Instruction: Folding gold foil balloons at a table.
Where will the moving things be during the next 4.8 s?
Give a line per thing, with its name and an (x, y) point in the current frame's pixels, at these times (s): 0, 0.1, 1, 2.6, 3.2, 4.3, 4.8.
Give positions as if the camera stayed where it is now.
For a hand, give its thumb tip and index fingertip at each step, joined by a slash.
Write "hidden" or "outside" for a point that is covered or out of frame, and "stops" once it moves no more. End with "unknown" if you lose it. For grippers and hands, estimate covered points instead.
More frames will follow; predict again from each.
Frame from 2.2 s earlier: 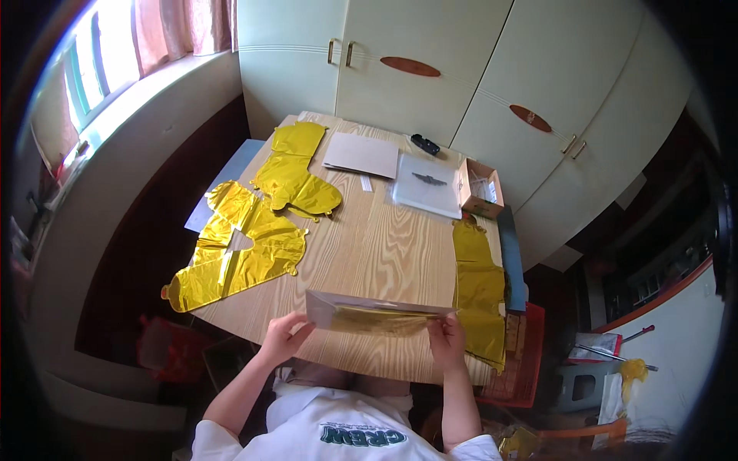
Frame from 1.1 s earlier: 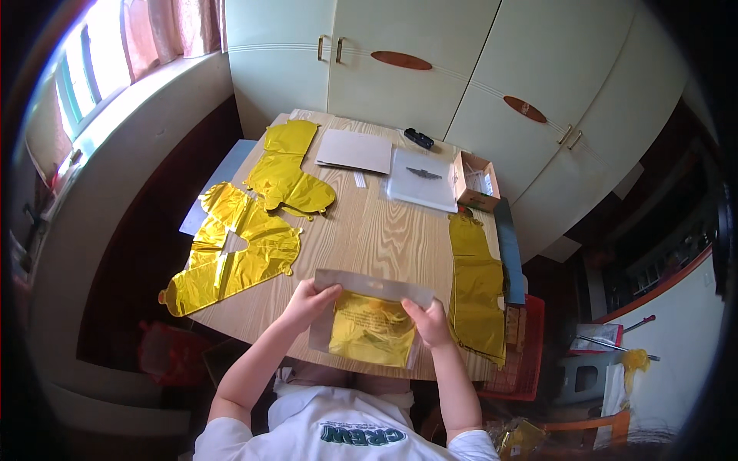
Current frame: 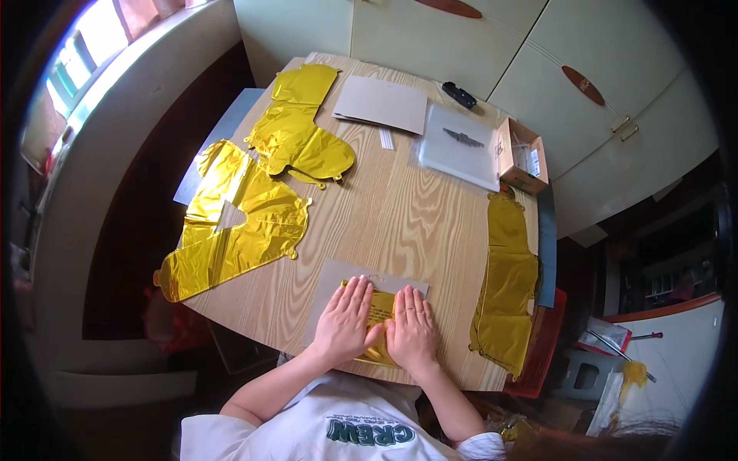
clear packet with folded gold balloon: (371, 319) (373, 319) (394, 344) (511, 453) hidden hidden hidden
left hand: (381, 324)/(367, 284) (375, 321)/(360, 280) (355, 350)/(359, 338) (394, 419)/(410, 405) (315, 372)/(319, 373) (241, 339)/(244, 340) (181, 319)/(168, 316)
right hand: (389, 320)/(402, 292) (388, 319)/(404, 291) (416, 385)/(433, 356) (455, 411)/(447, 422) (327, 363)/(318, 369) (338, 358)/(336, 344) (316, 268)/(318, 237)

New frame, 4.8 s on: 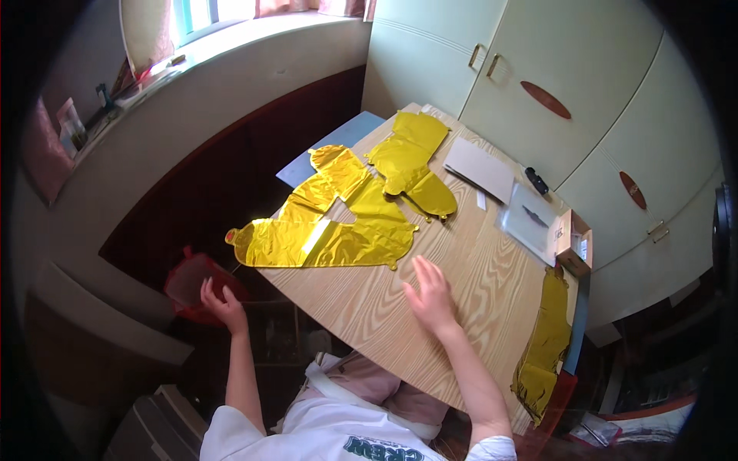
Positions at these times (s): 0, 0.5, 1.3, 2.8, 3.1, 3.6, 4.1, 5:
gold foil letter A balloon: (334, 226) (334, 226) (326, 214) (268, 152) (249, 134) (233, 93) (240, 81) (227, 72)
left hand: (224, 292)/(212, 282) (364, 261)/(363, 230) (325, 225)/(325, 223) (232, 88)/(221, 98) (222, 80)/(213, 89) (196, 43)/(184, 51) (211, 30)/(200, 38) (189, 1)/(179, 10)
right hand: (402, 286)/(412, 260) (376, 264)/(389, 242) (373, 260)/(386, 233) (366, 263)/(374, 243) stops

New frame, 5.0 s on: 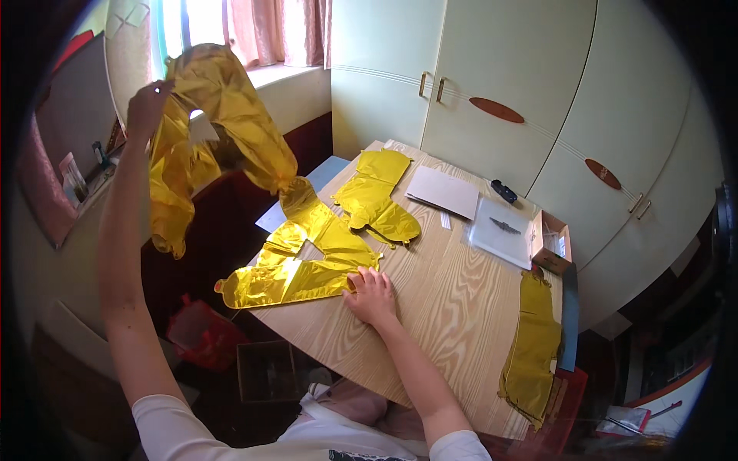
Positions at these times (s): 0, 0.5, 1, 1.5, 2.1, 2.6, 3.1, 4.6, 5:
gold foil letter A balloon: (208, 136) (323, 180) (365, 287) (452, 314) (451, 318) (458, 315) stops
left hand: (169, 76)/(162, 82) (275, 185)/(276, 180) (348, 190)/(344, 192) (426, 259)/(419, 257) (406, 343)/(426, 316) (428, 347)/(451, 322) (493, 376)/(505, 366) (496, 365)/(496, 359) (496, 368)/(504, 357)
right hand: (345, 293)/(352, 273) (348, 291)/(370, 259) (448, 308)/(447, 297) (486, 364)/(495, 357) (498, 371)/(513, 356) (508, 376)/(517, 363) (508, 386)/(519, 372) (549, 405)/(547, 397) (545, 408)/(545, 400)

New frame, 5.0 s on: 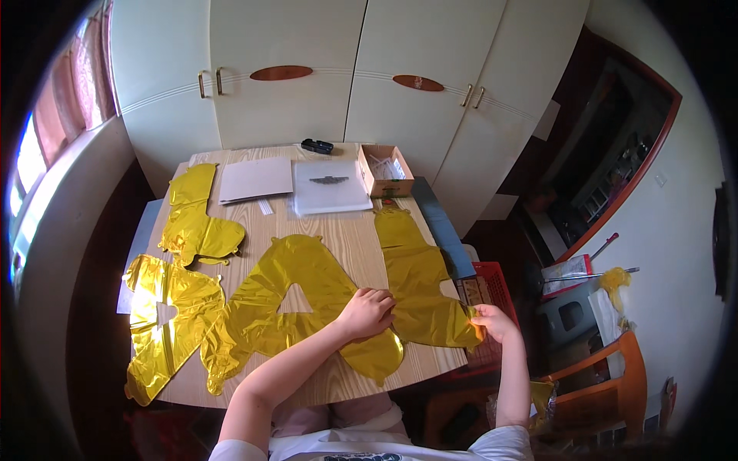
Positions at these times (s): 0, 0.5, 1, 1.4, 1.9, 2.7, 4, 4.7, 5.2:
gold foil balloon with red valve: (417, 282) (419, 283) (420, 280) (424, 281) (423, 276) (420, 280) (423, 278) (423, 277) (471, 230)
left hand: (392, 317)/(393, 302) (391, 313)/(395, 296) (389, 297)/(393, 283) (398, 302)/(401, 284) (396, 296)/(396, 274) (381, 315)/(383, 290) (398, 331)/(408, 318) (406, 320)/(403, 297) (409, 332)/(421, 288)
right hand: (472, 319)/(467, 312) (472, 322)/(470, 318) (469, 323)/(466, 316) (475, 327)/(475, 323) (461, 315)/(462, 310) (400, 330)/(403, 314) (415, 316)/(418, 317) (444, 293)/(447, 295) (524, 222)/(523, 225)

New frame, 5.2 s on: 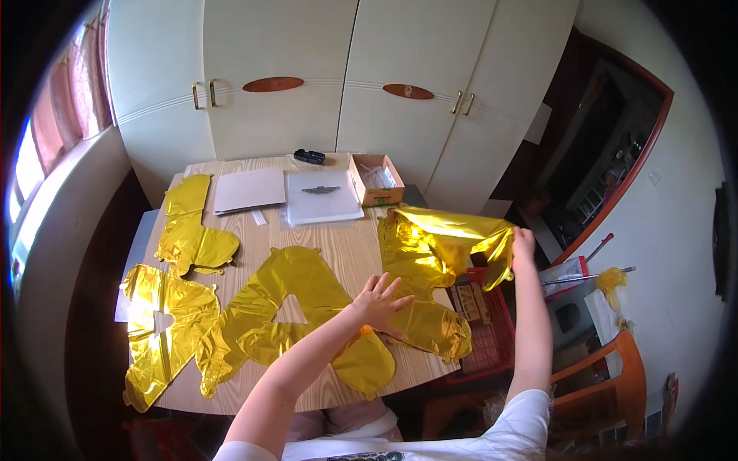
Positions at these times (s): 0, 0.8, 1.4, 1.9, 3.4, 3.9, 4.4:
gold foil balloon with red valve: (459, 236) (452, 229) (323, 335) (308, 334) (297, 333) stops
left hand: (400, 339)/(410, 295) (381, 274)/(386, 272) (296, 310)/(284, 278) (273, 320)/(268, 286) (287, 340)/(280, 304) stops
right hand: (512, 226)/(511, 229) (435, 257)/(434, 255) (309, 407)/(305, 403) (345, 368)/(346, 351) (355, 343)/(361, 319) (356, 336)/(370, 325) (373, 328)/(375, 316)

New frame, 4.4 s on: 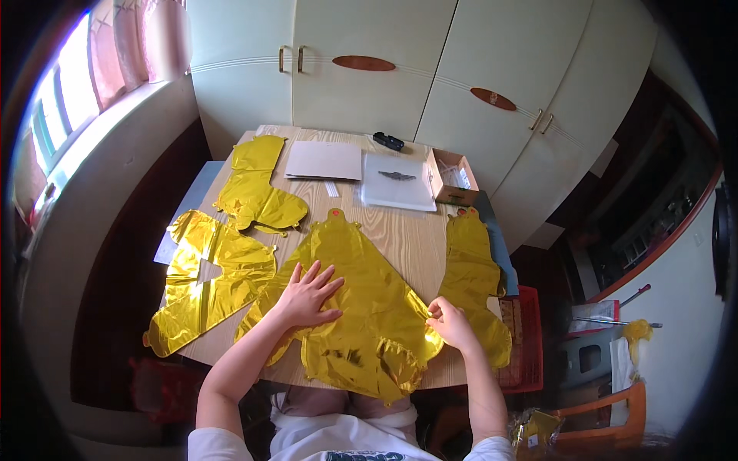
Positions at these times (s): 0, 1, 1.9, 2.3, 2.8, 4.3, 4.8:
gold foil balloon with red valve: (352, 309) (366, 304) stops
left hand: (339, 314)/(340, 277) (353, 303)/(356, 269) unknown
right hand: (427, 321)/(431, 310) (440, 319)/(435, 318) (436, 322)/(435, 318) (437, 322)/(435, 318) (394, 285)/(396, 276) (297, 228)/(300, 227) (291, 215)/(294, 212)

